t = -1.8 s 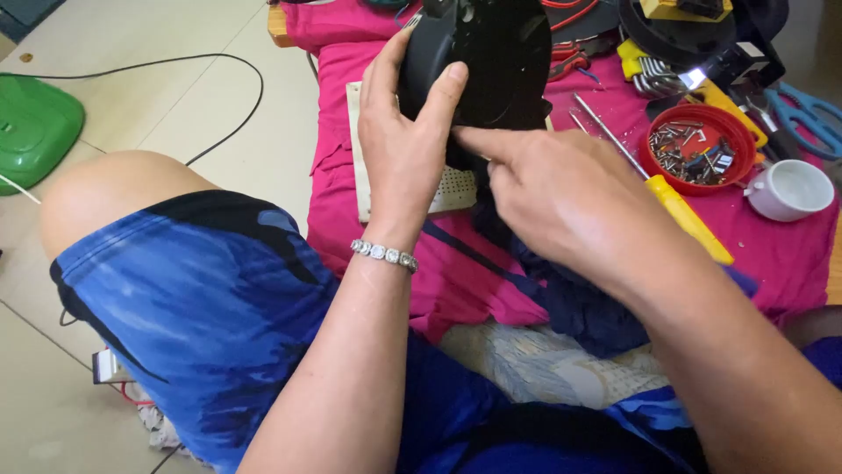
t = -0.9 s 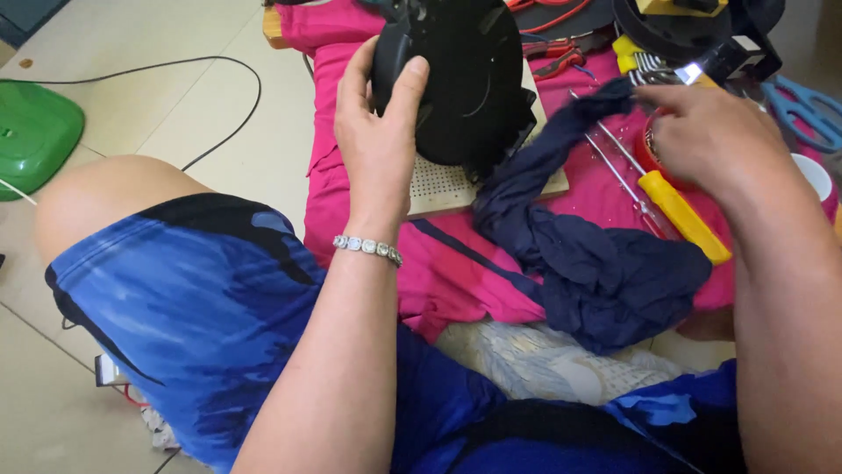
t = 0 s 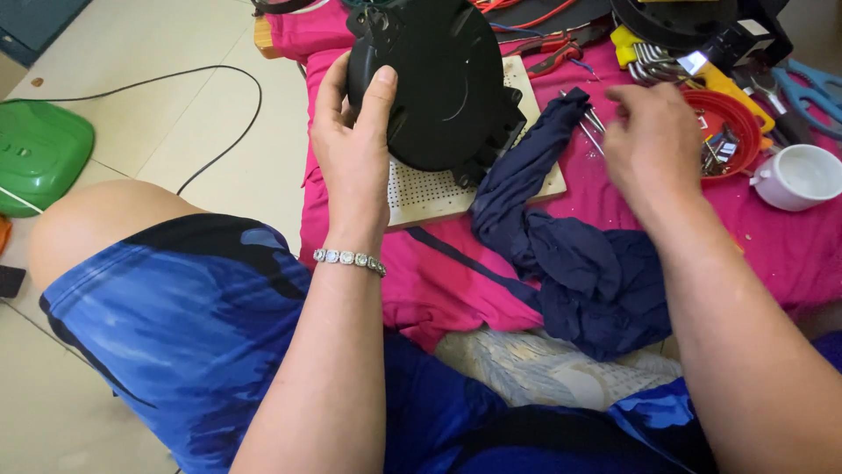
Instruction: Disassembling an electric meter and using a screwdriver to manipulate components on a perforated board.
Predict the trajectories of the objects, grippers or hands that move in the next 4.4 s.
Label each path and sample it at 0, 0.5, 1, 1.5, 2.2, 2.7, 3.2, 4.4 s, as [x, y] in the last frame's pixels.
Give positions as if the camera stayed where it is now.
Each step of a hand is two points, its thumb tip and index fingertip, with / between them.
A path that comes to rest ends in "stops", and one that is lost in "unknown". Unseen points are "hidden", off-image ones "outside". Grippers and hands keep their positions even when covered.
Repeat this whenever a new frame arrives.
black electric meter with white faceplate: [432, 84] [428, 86] [423, 84] [482, 69] [521, 85] [472, 113] [471, 99] [472, 103]
navy blue cloth: [572, 250] [598, 247] [578, 273] [578, 273] [578, 273] [578, 273] [578, 273] [614, 250]
left hand: [386, 79]/[359, 57] [386, 80]/[354, 57] [390, 81]/[354, 56] [531, 102]/[457, 29] [339, 94]/[367, 90] [380, 109]/[404, 122] [385, 102]/[405, 121] [429, 156]/[416, 135]
right hand: [619, 124]/[612, 93] [611, 154]/[604, 135] [465, 159]/[491, 76] [448, 131]/[528, 57] [606, 78]/[583, 80] [526, 77]/[518, 97] [548, 64]/[530, 91] [627, 170]/[628, 164]

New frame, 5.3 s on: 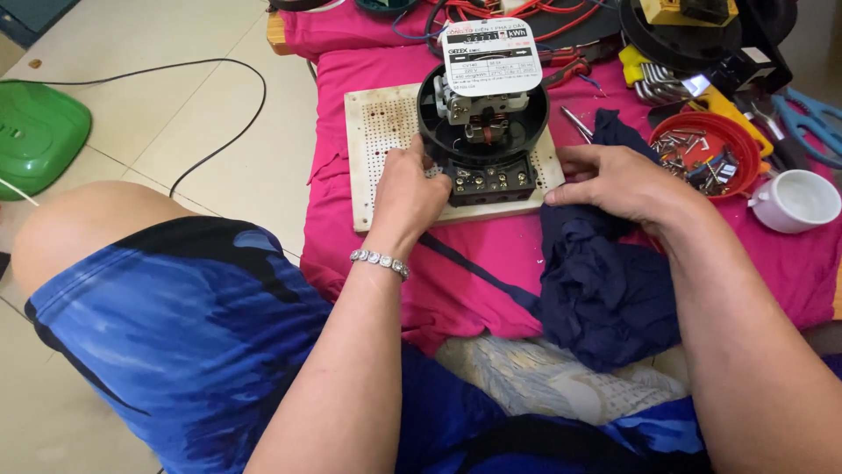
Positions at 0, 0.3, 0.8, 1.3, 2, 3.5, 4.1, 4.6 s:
black electric meter with white faceplate: [484, 111] [488, 104] [490, 107] [489, 105] [425, 114] [391, 117] [403, 116] [408, 114]
cream perforated board: [401, 132] [405, 130] [414, 131] [410, 134] [500, 127] [480, 138] [482, 141] [490, 135]
left hand: [440, 180]/[423, 141] [450, 182]/[425, 140] [439, 180]/[432, 153] [450, 187]/[446, 170] [373, 175]/[377, 181] [339, 182]/[346, 183] [351, 182]/[358, 170] [359, 181]/[362, 170]
right hand: [539, 205]/[552, 158] [563, 213]/[557, 157] [534, 203]/[542, 152] [521, 208]/[540, 157] [452, 204]/[466, 171] [439, 215]/[443, 176] [554, 167]/[559, 135] [451, 185]/[458, 153]

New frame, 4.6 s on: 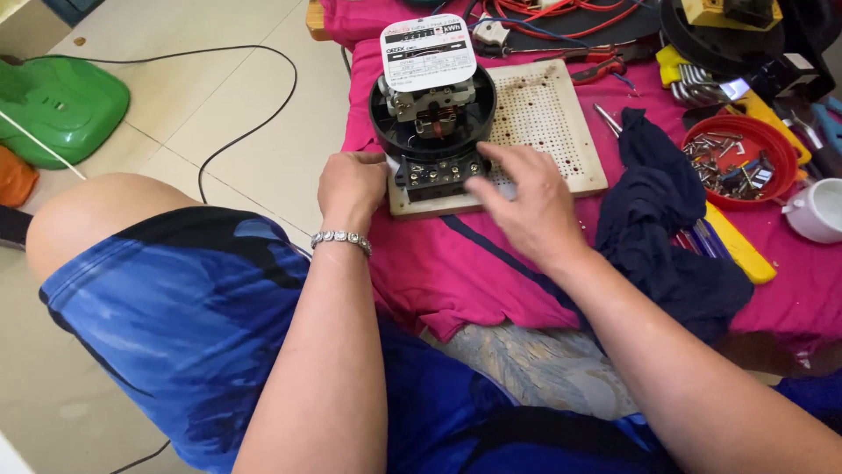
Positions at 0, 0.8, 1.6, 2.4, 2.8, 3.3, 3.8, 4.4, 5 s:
left hand: [379, 171]/[383, 159] [397, 174]/[381, 161] [393, 180]/[379, 165] [395, 182]/[382, 163] [391, 181]/[379, 163] [392, 182]/[380, 164] [395, 178]/[386, 165] [373, 106]/[370, 148] [356, 119]/[361, 125]
right hand: [470, 179]/[479, 146] [475, 194]/[473, 181] [475, 197]/[473, 187] [486, 208]/[510, 173] [478, 207]/[492, 177] [480, 201]/[490, 179] [481, 203]/[490, 179] [568, 129]/[583, 132] [603, 91]/[585, 107]

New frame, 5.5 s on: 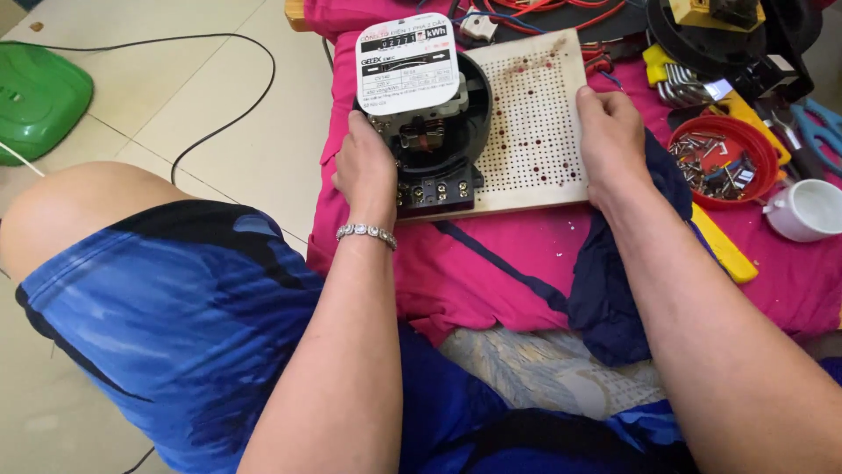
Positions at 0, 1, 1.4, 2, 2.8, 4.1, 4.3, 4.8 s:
black electric meter with white faceplate: [420, 108] [442, 111] [453, 118] [461, 121] [460, 118] stops
cream perforated board: [500, 126] [526, 108] [540, 76] [540, 80] [537, 77] stops
left hand: [353, 113]/[379, 132] [362, 111]/[371, 100] [370, 117]/[369, 87] [379, 116]/[370, 83] [373, 117]/[373, 86] [374, 117]/[366, 80] stops
right hand: [588, 93]/[582, 104] [567, 96]/[599, 69] [510, 125]/[522, 87] [527, 117]/[531, 78] [525, 116]/[527, 72] [527, 121]/[526, 77] [526, 122]/[526, 80] [524, 114]/[522, 73]

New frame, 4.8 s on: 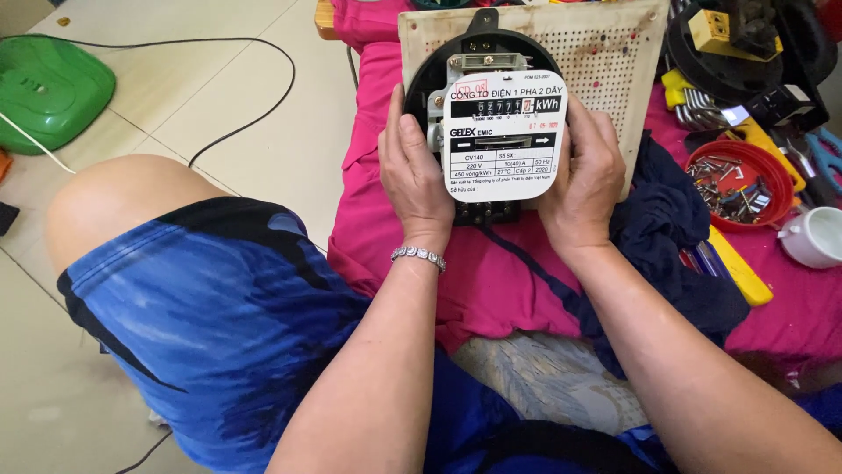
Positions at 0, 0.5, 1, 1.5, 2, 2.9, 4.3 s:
black electric meter with white faceplate: [493, 121] [494, 125] [497, 128] [529, 152] [582, 137] [618, 133] [631, 130]
cream perforated board: [575, 90] [575, 90] [579, 91] [509, 80] [482, 129] [488, 142] [484, 140]
left hand: [406, 122]/[400, 88] [407, 123]/[396, 88] [414, 117]/[399, 87] [383, 102]/[399, 81] [357, 101]/[399, 102] [416, 138]/[408, 124] [377, 119]/[382, 110]
right hand: [557, 127]/[557, 88] [536, 152]/[549, 109] [537, 147]/[549, 116] [569, 168]/[577, 159] [640, 156]/[627, 158] [651, 151]/[641, 165] [653, 159]/[645, 141]

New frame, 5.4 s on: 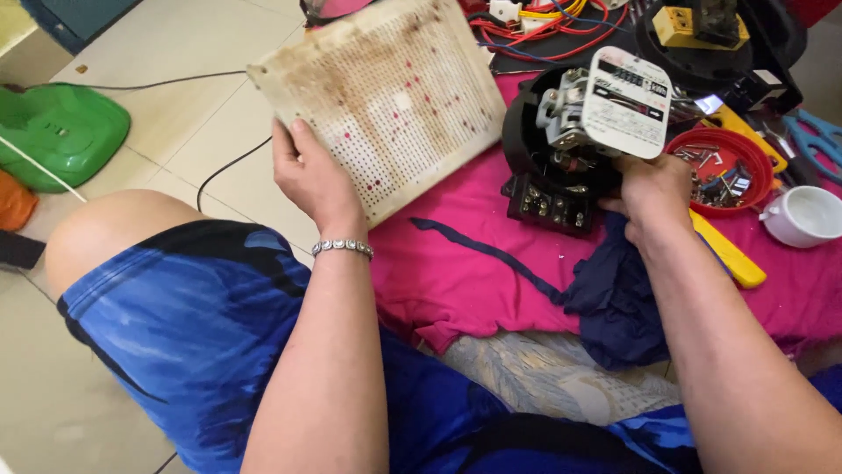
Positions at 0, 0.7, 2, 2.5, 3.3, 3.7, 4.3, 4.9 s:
black electric meter with white faceplate: [583, 134] [512, 130] hidden [434, 61] stops
cream perforated board: [384, 105] [334, 87] [502, 115] [489, 141] [469, 134] [485, 141] [504, 148] [493, 156]
left hand: [297, 126]/[286, 113] [245, 117]/[238, 97] [377, 113]/[372, 95] [394, 107]/[378, 111] [383, 101]/[392, 103] [388, 103]/[399, 108] [411, 104]/[419, 115] [419, 123]/[400, 131]
right hand: [624, 158]/[618, 155] [579, 129]/[577, 128] [668, 108]/[603, 120] [602, 130]/[598, 125] [747, 173]/[756, 168] [756, 172]/[754, 171] [751, 169]/[758, 168] [718, 195]/[714, 189]

